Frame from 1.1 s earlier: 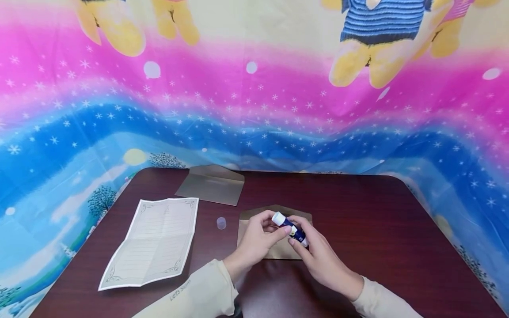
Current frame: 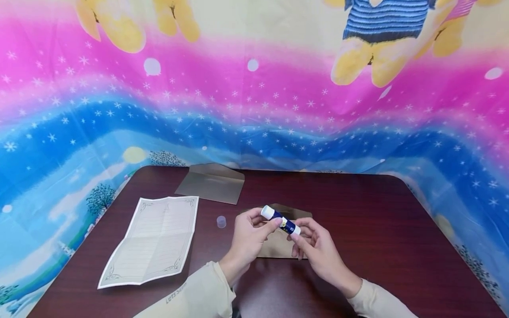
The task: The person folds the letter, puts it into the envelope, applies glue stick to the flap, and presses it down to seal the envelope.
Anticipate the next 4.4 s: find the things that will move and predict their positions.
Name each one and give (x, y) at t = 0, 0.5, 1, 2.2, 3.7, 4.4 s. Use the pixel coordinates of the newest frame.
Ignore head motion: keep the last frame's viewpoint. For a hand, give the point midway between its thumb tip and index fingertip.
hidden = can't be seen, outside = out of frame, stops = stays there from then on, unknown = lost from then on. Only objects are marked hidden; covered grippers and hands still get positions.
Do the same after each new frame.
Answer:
blue and white glue stick: (281, 222) (281, 223) (281, 223) (304, 210) (272, 218) (276, 217)
left hand: (281, 218) (283, 220) (283, 221) (254, 241) (254, 248) (254, 247)
right hand: (294, 232) (294, 236) (293, 235) (313, 207) (271, 219) (276, 218)

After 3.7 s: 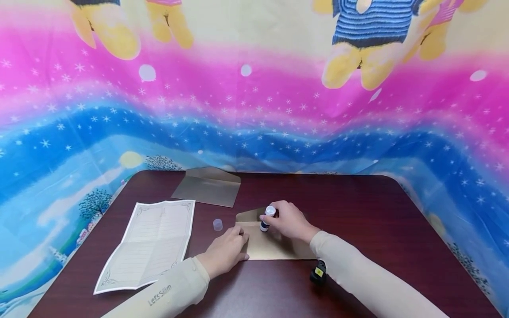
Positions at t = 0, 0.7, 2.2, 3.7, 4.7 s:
blue and white glue stick: (267, 219) (272, 219) (295, 208) (284, 219) (299, 205)
right hand: (266, 220) (271, 219) (297, 208) (285, 219) (303, 203)

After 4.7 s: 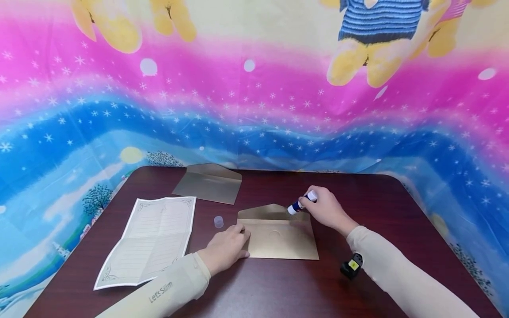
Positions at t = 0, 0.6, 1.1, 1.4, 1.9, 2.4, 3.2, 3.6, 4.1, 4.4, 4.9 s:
blue and white glue stick: (301, 203) (291, 204) (279, 208) (271, 215) (276, 228) (277, 229) (277, 230) (277, 225) (287, 215) stops
left hand: (251, 248) (253, 241) (271, 222) (272, 214) (279, 218) (280, 221) (281, 222) (278, 220) (263, 203) (243, 204) (225, 222)
right hand: (305, 202) (298, 203) (288, 209) (280, 220) (278, 246) (276, 250) (277, 250) (280, 237) (296, 221) stops

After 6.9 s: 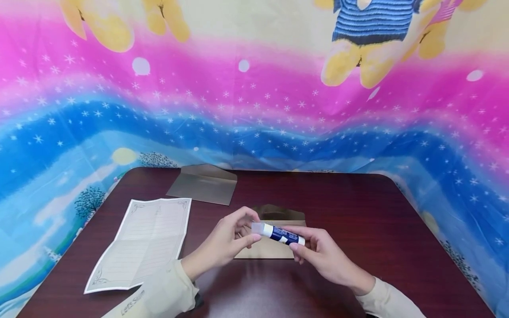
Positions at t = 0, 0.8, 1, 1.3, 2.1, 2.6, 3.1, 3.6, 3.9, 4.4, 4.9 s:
blue and white glue stick: (282, 236) (279, 247) (278, 248) (278, 249) (282, 255) (299, 244) (332, 230) (353, 227) (358, 228) stops
translucent glue stick cap: (257, 228) (258, 243) (258, 245) (260, 247) (268, 247) (288, 235) (322, 217) (345, 215) (351, 215) stops
left hand: (263, 232) (265, 249) (265, 251) (266, 252) (277, 251) (275, 244) (271, 249) (268, 251) stops
right hand: (287, 239) (281, 250) (280, 252) (278, 253) (281, 259) (298, 249) (331, 229) (354, 227) (359, 229) (359, 228) (360, 224)

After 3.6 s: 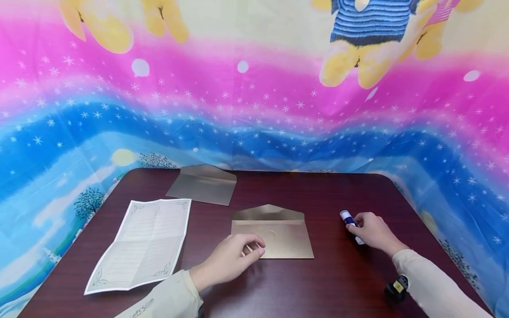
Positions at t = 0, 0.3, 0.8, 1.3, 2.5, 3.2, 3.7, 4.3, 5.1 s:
left hand: (268, 251) (267, 253) (268, 255) (267, 253) (252, 220) (256, 224) (259, 230) (260, 236) (280, 240)
right hand: (353, 227) (358, 229) (358, 228) (359, 223) (298, 218) (291, 226) (284, 234) (281, 242) (280, 242)

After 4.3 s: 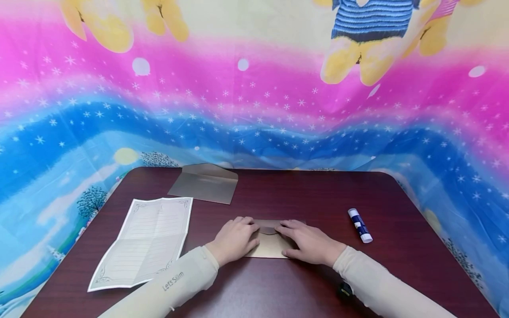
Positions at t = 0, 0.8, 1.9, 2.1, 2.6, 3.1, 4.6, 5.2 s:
left hand: (261, 235) (281, 238) (256, 240) unknown

